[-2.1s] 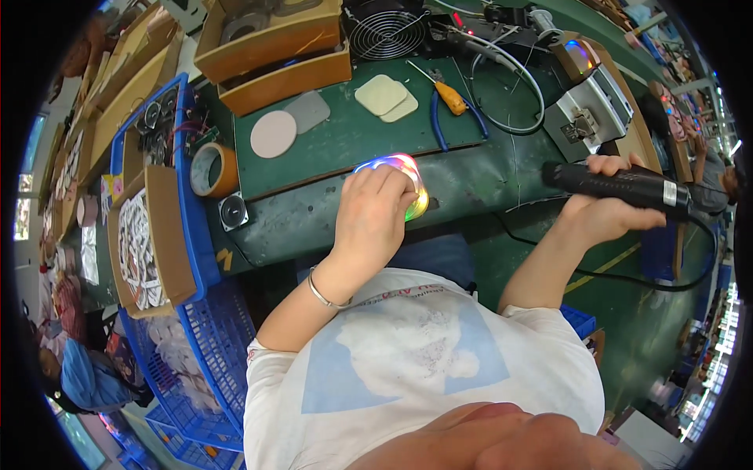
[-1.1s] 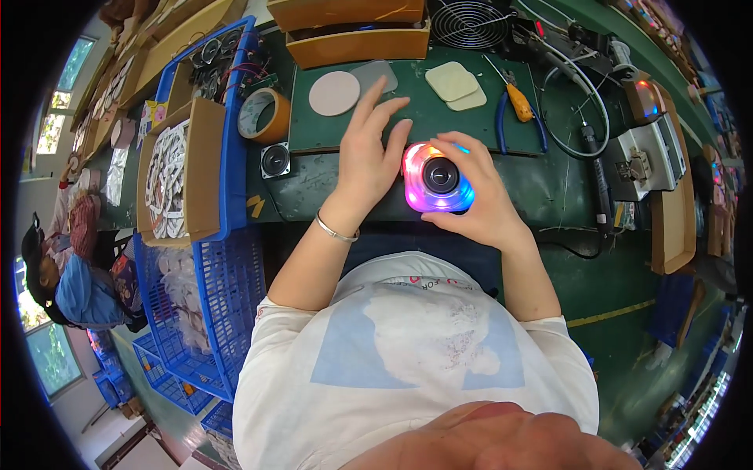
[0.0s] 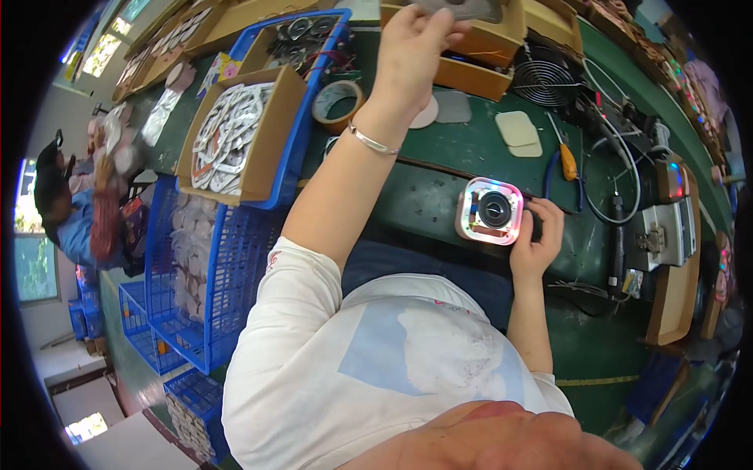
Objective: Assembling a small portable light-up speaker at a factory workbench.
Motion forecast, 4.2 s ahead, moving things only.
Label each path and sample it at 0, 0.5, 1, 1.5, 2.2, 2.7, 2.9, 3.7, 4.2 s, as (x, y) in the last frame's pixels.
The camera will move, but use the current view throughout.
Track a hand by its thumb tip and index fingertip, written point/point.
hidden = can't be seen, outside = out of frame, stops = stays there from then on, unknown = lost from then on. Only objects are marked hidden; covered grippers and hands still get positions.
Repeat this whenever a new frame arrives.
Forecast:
black electric screwdriver: (616, 244) (616, 244) (616, 244) (616, 244) (616, 244) (616, 244) (616, 244) (646, 291) (607, 246)
pink speaker housing: (489, 211) (488, 212) (488, 215) (493, 218) (484, 222) (493, 222) (490, 230) (491, 211) (495, 213)
white LED ring board: (492, 210) (488, 211) (489, 214) (493, 217) (485, 221) (493, 221) (490, 230) (492, 210) (496, 212)
left hand: (453, 18)/(459, 12) (470, 45)/(477, 42) (480, 230)/(494, 193) (496, 229)/(496, 198) (477, 241)/(484, 209) (495, 230)/(500, 217) (503, 222)/(518, 223) (463, 230)/(473, 204) (478, 249)/(478, 224)
right hand: (529, 213)/(533, 205) (524, 217)/(527, 213) (523, 216)/(524, 211) (513, 226)/(524, 196) (506, 225)/(514, 195) (602, 270)/(587, 249) (621, 290)/(606, 265) (672, 359)/(669, 319) (666, 278)/(603, 228)

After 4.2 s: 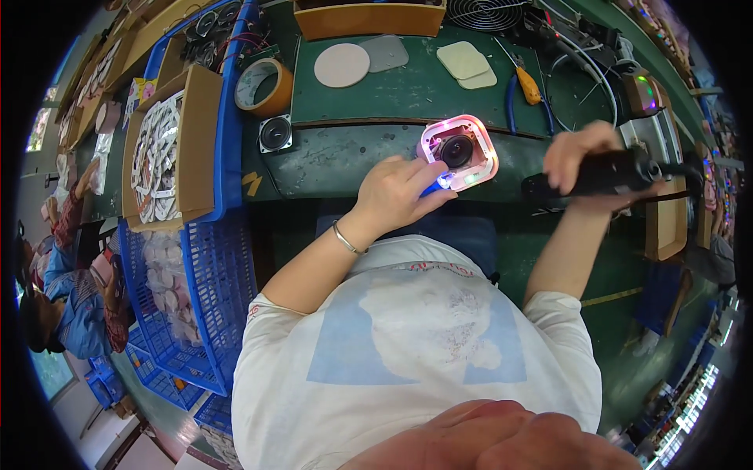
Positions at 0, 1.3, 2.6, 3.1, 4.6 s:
black electric screwdriver: (600, 175) (498, 113) (511, 117) (573, 191) (600, 167)
pink speaker housing: (458, 154) (464, 158) (465, 159) (460, 154) (428, 151)
left hand: (448, 197)/(442, 171) (456, 200)/(446, 178) (452, 200)/(446, 176) (452, 189)/(446, 171) (433, 136)/(423, 129)
right hand: (665, 200)/(586, 152) (633, 175)/(488, 64) (637, 190)/(499, 81) (673, 269)/(603, 139) (560, 45)/(557, 39)

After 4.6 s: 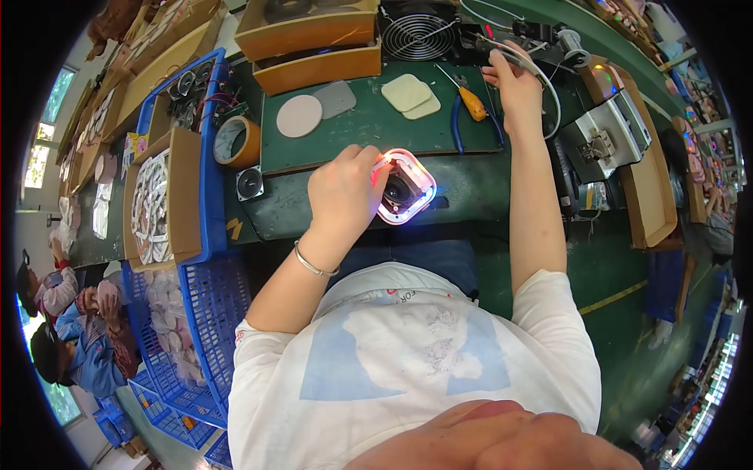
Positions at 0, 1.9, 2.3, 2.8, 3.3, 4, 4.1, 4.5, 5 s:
black electric screwdriver: (562, 170) (562, 170) (562, 170) (562, 170) (562, 170) (562, 170) (574, 162) (584, 221) (473, 160)
white LED ring board: (402, 187) (376, 185) (375, 183) (296, 188) hidden hidden hidden hidden hidden
soldering iron: (513, 56) (456, 201) (516, 146) (517, 57) stops
small pink plastic bracket: hidden hidden hidden hidden hidden (432, 193) (433, 194) (414, 204) (417, 201)
left hand: (384, 170)/(374, 165) (353, 172)/(347, 169) (356, 171)/(345, 171) (275, 177)/(264, 177) (247, 173)/(220, 155) (418, 228)/(426, 214) (421, 224)/(423, 210) (398, 223)/(397, 211) (406, 219)/(401, 209)
right hand: (496, 54)/(496, 49) (466, 213)/(461, 195) (523, 167)/(519, 149) (526, 63)/(511, 61) (540, 155)/(519, 145) (593, 201)/(571, 182) (607, 206)/(594, 189) (665, 259)/(649, 221) (501, 157)/(450, 155)

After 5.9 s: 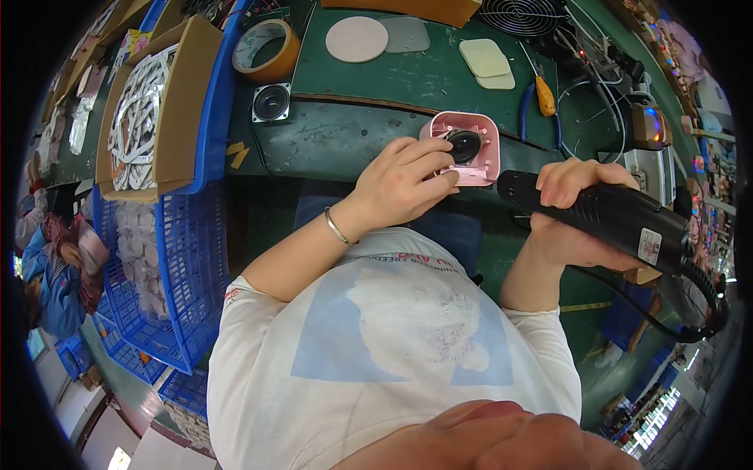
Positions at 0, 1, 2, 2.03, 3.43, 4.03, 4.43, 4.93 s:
black electric screwdriver: (594, 214) (592, 211) (594, 206) (591, 204) (608, 235) (566, 189) (566, 187) (584, 251)
right hand: (644, 289)/(610, 159) (642, 302)/(613, 173) (649, 296)/(612, 166) (649, 295)/(609, 165) (664, 315)/(639, 182) (631, 279)/(564, 126) (638, 274)/(562, 132) (639, 327)/(605, 196)

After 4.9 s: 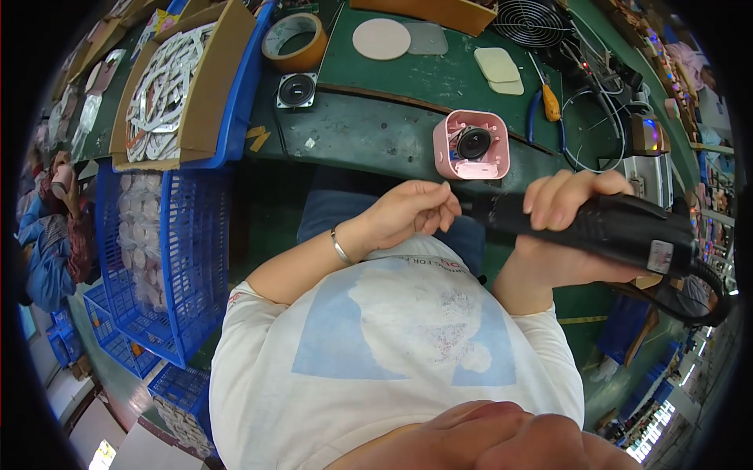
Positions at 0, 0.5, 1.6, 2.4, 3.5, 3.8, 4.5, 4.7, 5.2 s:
black electric screwdriver: (592, 227) (631, 252) (599, 206) stops
small pink plastic bracket: (475, 169) (475, 169) (460, 168) (456, 167) (464, 169) (459, 170) (497, 109) (472, 90) (472, 90)
left hand: (445, 187)/(452, 211) (449, 223)/(435, 235) (436, 171)/(444, 155) (442, 173)/(436, 159) (456, 182)/(462, 163) (458, 183)/(461, 165) (457, 186)/(467, 153) (460, 179)/(464, 132) (468, 186)/(476, 120)
right hand: (644, 306)/(608, 179) (661, 300)/(643, 215) (595, 194)/(579, 178) (569, 171)/(560, 169) (475, 173)/(487, 172) (470, 173)/(488, 171) (515, 118)/(514, 123) (509, 113)/(510, 113) (488, 176)/(491, 171)

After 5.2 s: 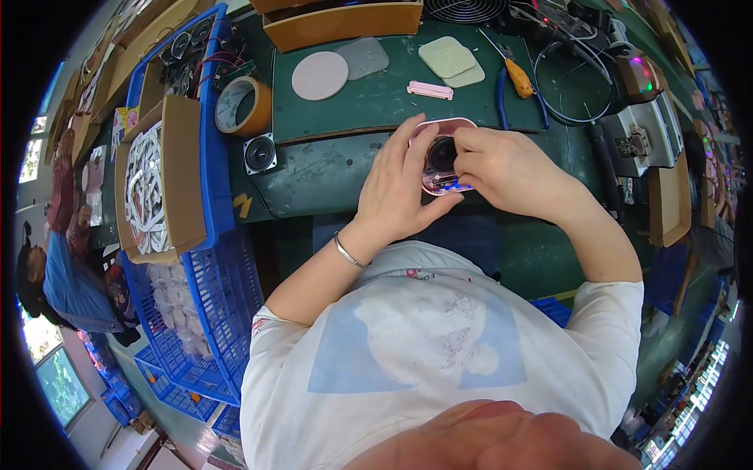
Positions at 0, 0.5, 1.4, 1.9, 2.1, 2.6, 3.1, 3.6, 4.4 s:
pink speaker housing: (445, 156) (444, 155) (426, 165) stops
green circuit board: (447, 184) (438, 181) (369, 152) (363, 172) (367, 176) (364, 173) (367, 169) (370, 181) (364, 169)
orange-handled screwdriver: (514, 73) (514, 73) (514, 73) (507, 68) (483, 73) (468, 94) stops
blue-handled cutting pliers: (518, 94) (518, 94) (518, 94) (518, 94) (518, 94) (536, 84) (467, 223) (417, 235) (525, 215)
left hand: (452, 195)/(437, 127) (448, 193)/(438, 125) (378, 144)/(373, 127) (358, 161)/(364, 146) (361, 166)/(372, 147) (367, 177)/(371, 149) (372, 185)/(359, 139) (374, 195)/(369, 152) (375, 184)/(367, 143)
right hand: (468, 180)/(470, 175) (458, 182)/(462, 174) (509, 106)/(536, 81) (512, 73)/(530, 74) (495, 87)/(521, 73) (537, 94)/(546, 86) (486, 228)/(495, 257) (430, 253)/(418, 258) (547, 206)/(517, 209)

